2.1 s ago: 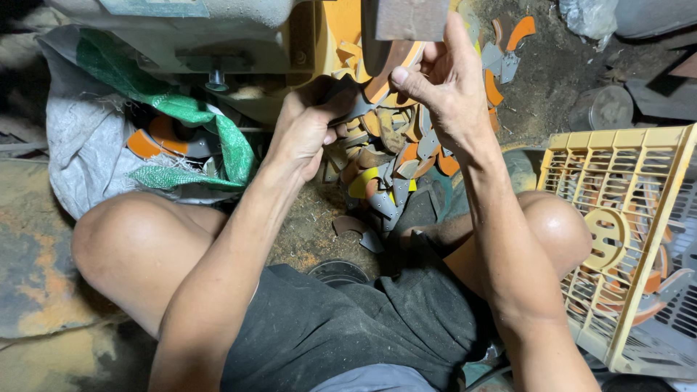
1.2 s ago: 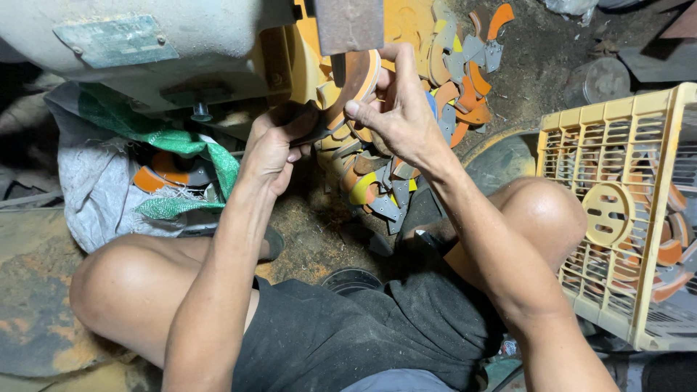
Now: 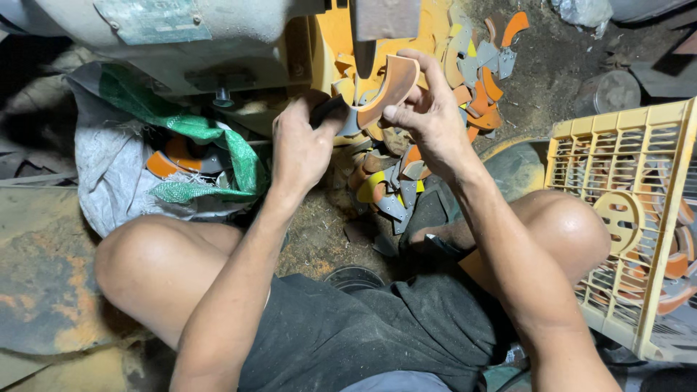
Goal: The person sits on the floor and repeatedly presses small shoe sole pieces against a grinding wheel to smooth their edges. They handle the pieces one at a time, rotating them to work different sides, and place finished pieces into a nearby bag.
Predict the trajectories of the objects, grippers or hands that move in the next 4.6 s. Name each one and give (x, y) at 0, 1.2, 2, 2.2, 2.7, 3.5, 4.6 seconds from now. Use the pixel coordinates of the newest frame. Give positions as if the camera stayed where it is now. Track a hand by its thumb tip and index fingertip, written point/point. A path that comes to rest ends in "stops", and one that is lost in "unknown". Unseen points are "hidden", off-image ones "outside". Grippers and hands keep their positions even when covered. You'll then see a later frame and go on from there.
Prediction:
curved brown and grey sole piece: (381, 100) (368, 101) (219, 145) (183, 155) stops
dusty yellow-brown and grey sole piece: hidden hidden (327, 118) (327, 118) (345, 112) (416, 106) (422, 94)
left hand: (337, 113)/(332, 100) (327, 109)/(329, 115) (193, 164)/(184, 155) (318, 166)/(310, 169) (346, 129)/(336, 123) (423, 144)/(429, 146) (432, 120)/(433, 132)
right hand: (383, 112)/(399, 56) (364, 109)/(387, 62) (371, 174)/(376, 148) (379, 165)/(380, 141) (392, 142)/(414, 127) (398, 73)/(389, 58) (388, 52)/(380, 52)

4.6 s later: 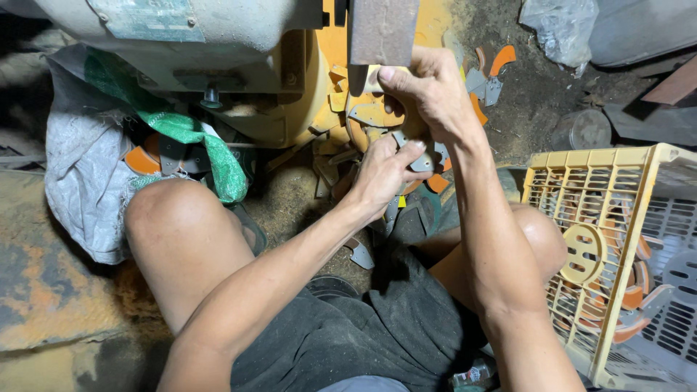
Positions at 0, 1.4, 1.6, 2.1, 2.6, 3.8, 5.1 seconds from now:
dusty yellow-brown and grey sole piece: (412, 118) (393, 110) (393, 112) (390, 118) (380, 119) (371, 113) (385, 123)
left hand: (419, 140)/(420, 151) (424, 144)/(410, 124) (420, 162)/(420, 155) (413, 163)/(405, 177) (399, 158)/(396, 178) (391, 141)/(380, 161) (354, 134)/(353, 118)
right hand: (381, 72)/(374, 71) (387, 95)/(379, 71) (388, 92)/(377, 75) (384, 100)/(377, 69) (380, 100)/(377, 64) (375, 77)/(379, 56) (428, 124)/(401, 91)

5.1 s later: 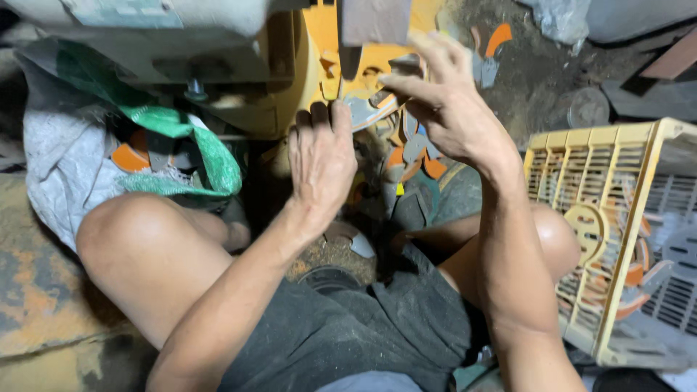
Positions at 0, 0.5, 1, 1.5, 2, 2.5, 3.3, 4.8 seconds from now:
dusty yellow-brown and grey sole piece: (368, 111) (393, 85) (389, 66) (372, 57) (383, 41) (378, 51) (360, 64) (357, 98)
left hand: (339, 124)/(336, 108) (376, 160)/(359, 122) (375, 100)/(379, 96) (368, 76)/(373, 79) (364, 74)/(374, 79) (368, 73)/(376, 68) (366, 81)/(385, 74) (385, 136)/(400, 140)
right hand: (415, 110)/(385, 76) (391, 92)/(390, 95) (410, 53)/(412, 64) (406, 39)/(397, 41) (398, 28)/(396, 34) (387, 23)/(393, 29) (366, 43)/(373, 33) (362, 103)/(373, 92)

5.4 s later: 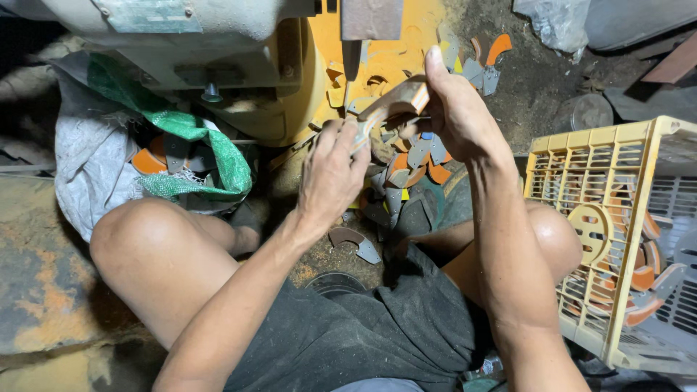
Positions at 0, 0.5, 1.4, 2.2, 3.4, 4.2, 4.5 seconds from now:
dusty yellow-brown and grey sole piece: (387, 107) (373, 81) (367, 80) (362, 84) (355, 101) (374, 105) (372, 94)
left hand: (364, 145)/(357, 123) (361, 113)/(345, 136) (361, 101)/(351, 117) (353, 106)/(343, 126) (337, 124)/(332, 126) (352, 128)/(348, 125) (354, 112)/(351, 104)
right hand: (436, 50)/(401, 103) (384, 85)/(403, 36) (378, 73)/(401, 33) (371, 77)/(387, 45) (360, 100)/(371, 77) (385, 95)/(399, 70) (387, 91)/(389, 34)

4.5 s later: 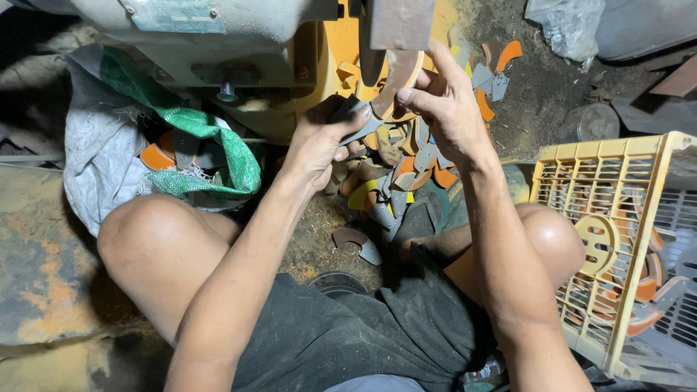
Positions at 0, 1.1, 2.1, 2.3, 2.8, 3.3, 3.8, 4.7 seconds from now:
dusty yellow-brown and grey sole piece: (386, 98) (382, 95) (379, 105) (380, 107) (385, 127) (393, 111) hidden hidden
left hand: (366, 116)/(364, 107) (359, 110)/(361, 101) (344, 111)/(350, 108) (343, 115)/(349, 110) (353, 136)/(351, 123) (362, 123)/(359, 113) (177, 135)/(176, 122) (354, 240)/(352, 232)
right hand: (402, 96)/(406, 40) (395, 85)/(411, 40) (378, 108)/(406, 67) (377, 113)/(404, 72) (393, 135)/(408, 95) (399, 114)/(412, 74) (383, 153)/(395, 132) (416, 149)/(432, 130)

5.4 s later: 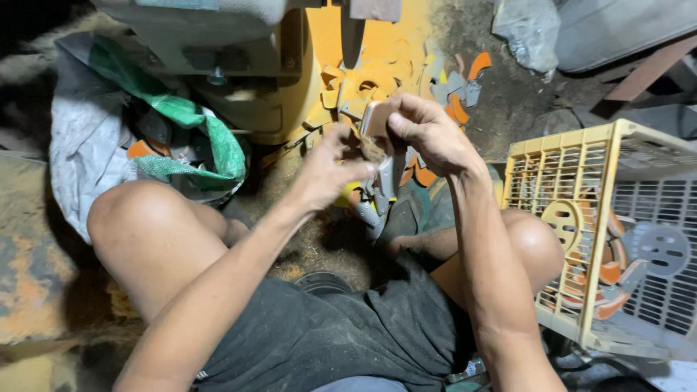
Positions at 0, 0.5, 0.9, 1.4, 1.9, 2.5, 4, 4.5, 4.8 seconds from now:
curved dark brown and grey sole piece: (386, 142) (395, 122) (395, 112) (392, 118) (393, 126) (376, 108) (378, 112) (369, 110) (369, 110)
left hand: (375, 166)/(361, 141) (401, 151)/(409, 156) (401, 128)/(409, 132) (399, 141)/(407, 145) (390, 158)/(372, 134) (395, 141)/(390, 130) (398, 159)/(395, 174) (391, 153)/(388, 176) (388, 148)/(383, 170)
right hand: (390, 119)/(384, 120) (377, 93)/(371, 86) (371, 69)/(367, 69) (367, 81)/(366, 84) (408, 88)/(403, 97) (377, 100)/(372, 76) (371, 90)/(365, 69) stops

